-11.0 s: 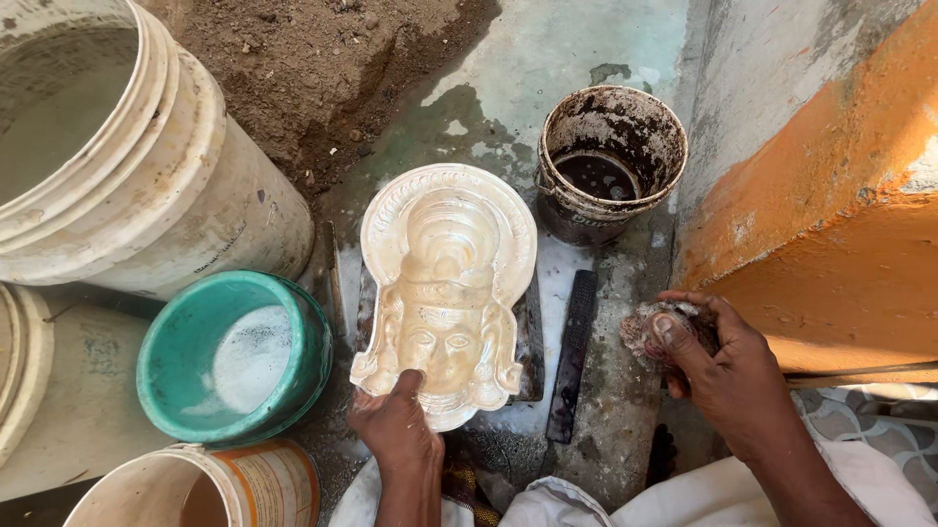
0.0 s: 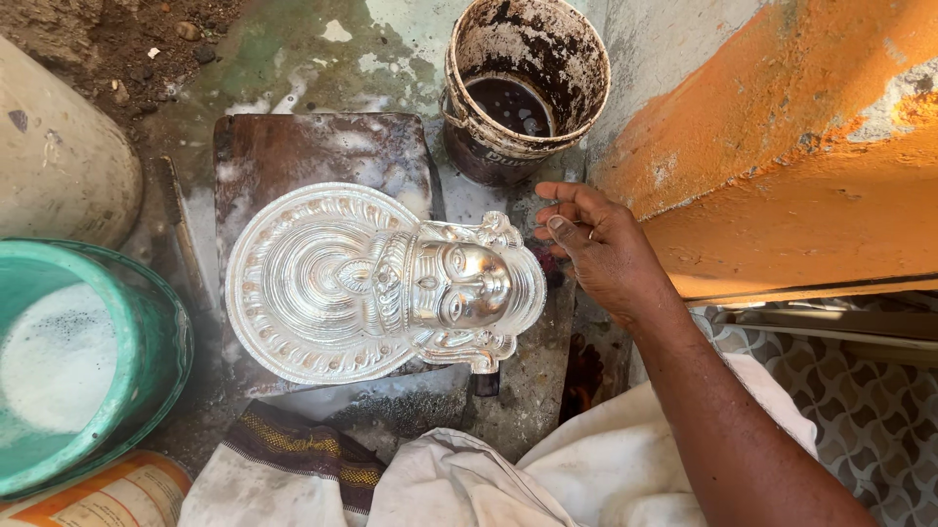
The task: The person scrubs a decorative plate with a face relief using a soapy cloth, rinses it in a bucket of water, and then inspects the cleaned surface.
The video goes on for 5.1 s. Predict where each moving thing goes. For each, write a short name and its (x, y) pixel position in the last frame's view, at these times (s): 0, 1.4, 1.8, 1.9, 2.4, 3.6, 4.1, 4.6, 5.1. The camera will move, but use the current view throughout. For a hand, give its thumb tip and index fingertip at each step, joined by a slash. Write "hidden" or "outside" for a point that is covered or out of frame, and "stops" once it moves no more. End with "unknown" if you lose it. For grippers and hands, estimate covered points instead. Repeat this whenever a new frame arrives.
silver decorative plate with face relief: (384, 284) (384, 284) (382, 279) (379, 282) (374, 303) (363, 330) (361, 313) (370, 281) (390, 261)
right hand: (551, 222)/(542, 194) (536, 249)/(521, 220) (514, 240)/(517, 207) (512, 238)/(511, 209) (512, 259)/(508, 229) (514, 302)/(492, 281) (508, 303)/(490, 288) (494, 313)/(478, 303) (495, 321)/(463, 322)

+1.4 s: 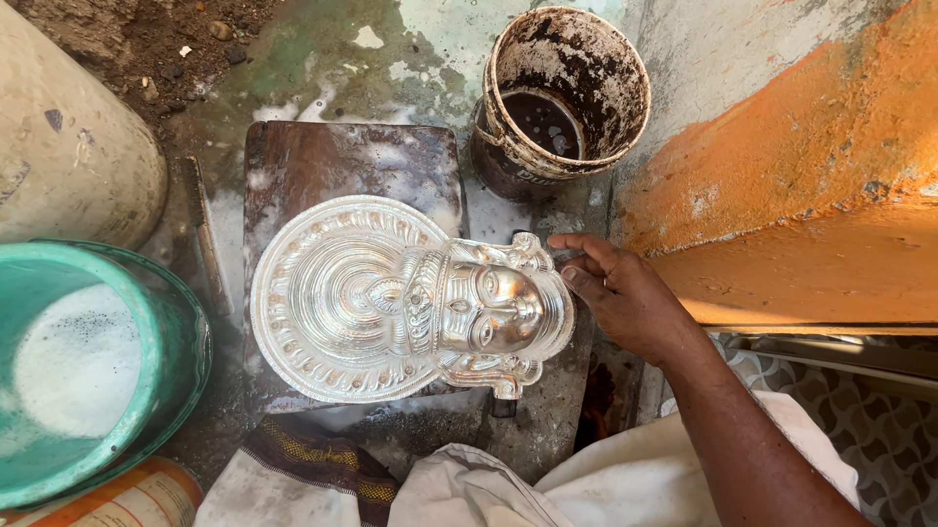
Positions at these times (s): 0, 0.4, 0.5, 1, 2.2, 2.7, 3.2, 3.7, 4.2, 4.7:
silver decorative plate with face relief: (410, 300) (407, 295) (404, 298) (400, 320) (389, 347) (389, 331) (402, 300) (426, 282) (439, 279) (437, 278)
right hand: (565, 274)/(551, 244) (543, 264)/(546, 230) (541, 262)/(539, 232) (543, 284)/(537, 252) (541, 328)/(518, 303) (535, 329)/(516, 310) (521, 338)/(503, 326) (521, 346)/(487, 344) (491, 362)/(467, 368) (483, 374)/(460, 377)

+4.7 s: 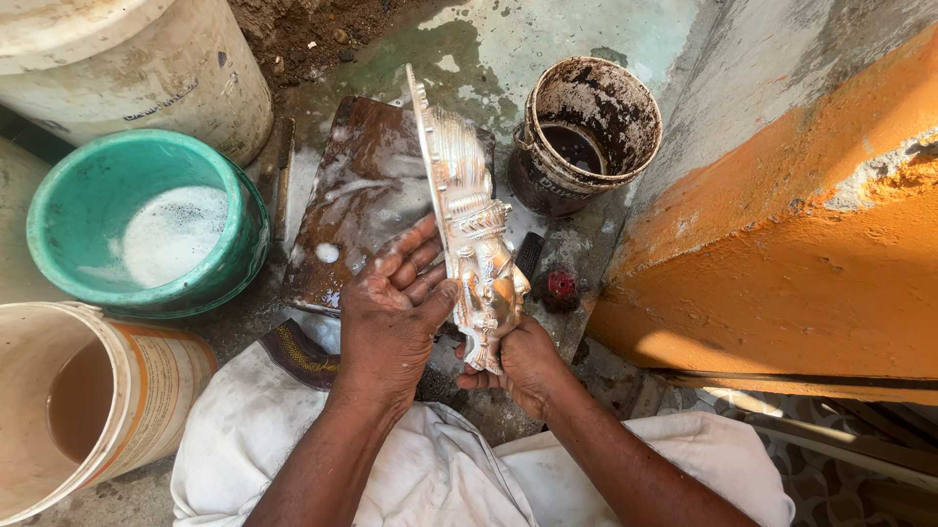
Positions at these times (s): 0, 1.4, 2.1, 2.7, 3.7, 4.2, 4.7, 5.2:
silver decorative plate with face relief: (469, 227) (450, 224) (491, 194) (452, 211) (436, 219) (452, 201) (457, 192) (457, 194)
left hand: (463, 282)/(436, 222) (357, 241)/(365, 220) (381, 214)/(396, 193) (367, 224)/(377, 217) (336, 245)/(353, 233) (320, 245)/(350, 261) (340, 248)/(354, 232) (333, 242)/(364, 248)
right hand: (486, 325)/(467, 327) (559, 277)/(520, 276) (600, 281)/(576, 295) (558, 264)/(529, 261) (545, 261)/(510, 263) (568, 260)/(530, 264) (584, 257)/(558, 306) (578, 258)/(552, 293)

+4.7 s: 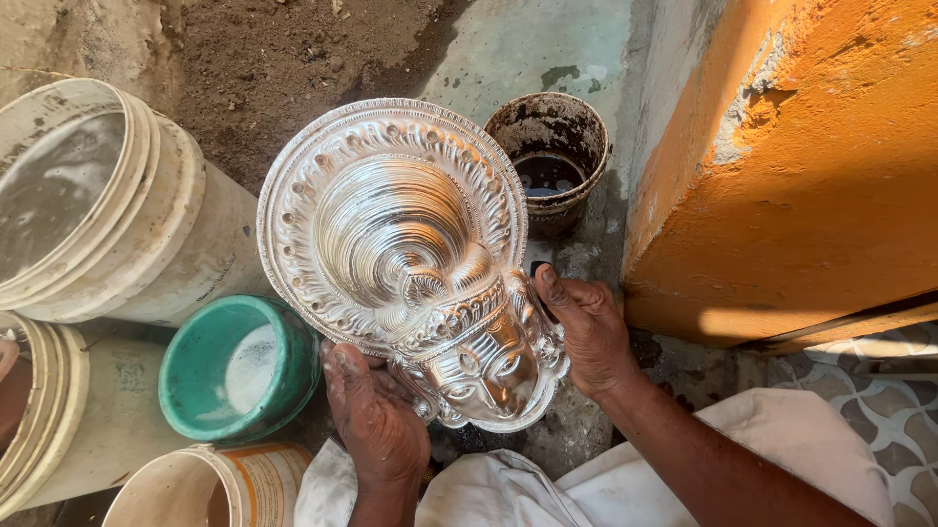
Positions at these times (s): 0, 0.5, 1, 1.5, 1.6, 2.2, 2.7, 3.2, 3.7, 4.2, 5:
silver decorative plate with face relief: (413, 274) (420, 273) (424, 272) (418, 267) (415, 263) (416, 256) (426, 271) (430, 293) (414, 283) (429, 296) (424, 307)
left hand: (339, 353)/(357, 334) (341, 349)/(373, 341) (329, 348)/(376, 347) (328, 363)/(364, 337) (323, 367)/(358, 338) (329, 354)/(363, 316) (334, 331)/(373, 331) (348, 342)/(378, 333) (338, 360)/(367, 324) (342, 347)/(374, 339) (339, 361)/(375, 350)
right hand: (546, 276)/(546, 325) (546, 278)/(539, 316) (549, 277)/(535, 310) (543, 284)/(526, 301) (545, 283)/(527, 296) (548, 281)/(533, 295) (539, 284)/(515, 295) (525, 289)/(502, 299) (530, 283)/(508, 306) (525, 284)/(501, 301) (524, 280)/(508, 316)

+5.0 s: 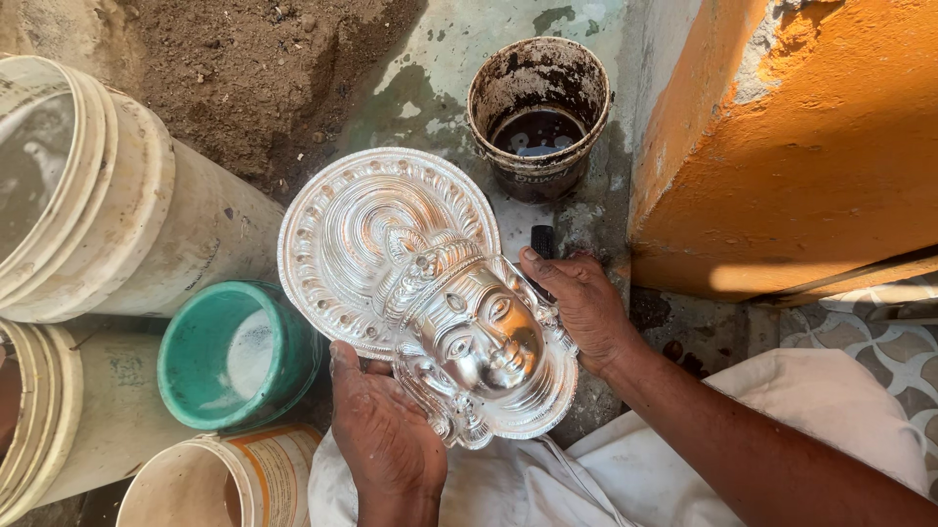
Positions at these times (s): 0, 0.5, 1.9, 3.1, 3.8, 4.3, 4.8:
silver decorative plate with face relief: (422, 290) (426, 294) (432, 311) (431, 241) (420, 239) (436, 258) (446, 271)
left hand: (334, 353)/(373, 338) (324, 354)/(366, 312) (366, 359)/(363, 323) (397, 323)/(378, 294) (397, 329)/(372, 299) (405, 324)/(394, 296) (406, 321)/(402, 301)
right hand: (530, 254)/(514, 294) (532, 255)/(513, 298) (524, 275)/(506, 306) (555, 257)/(536, 251) (551, 259)/(534, 251) (538, 263)/(520, 258) (535, 264)/(519, 264)

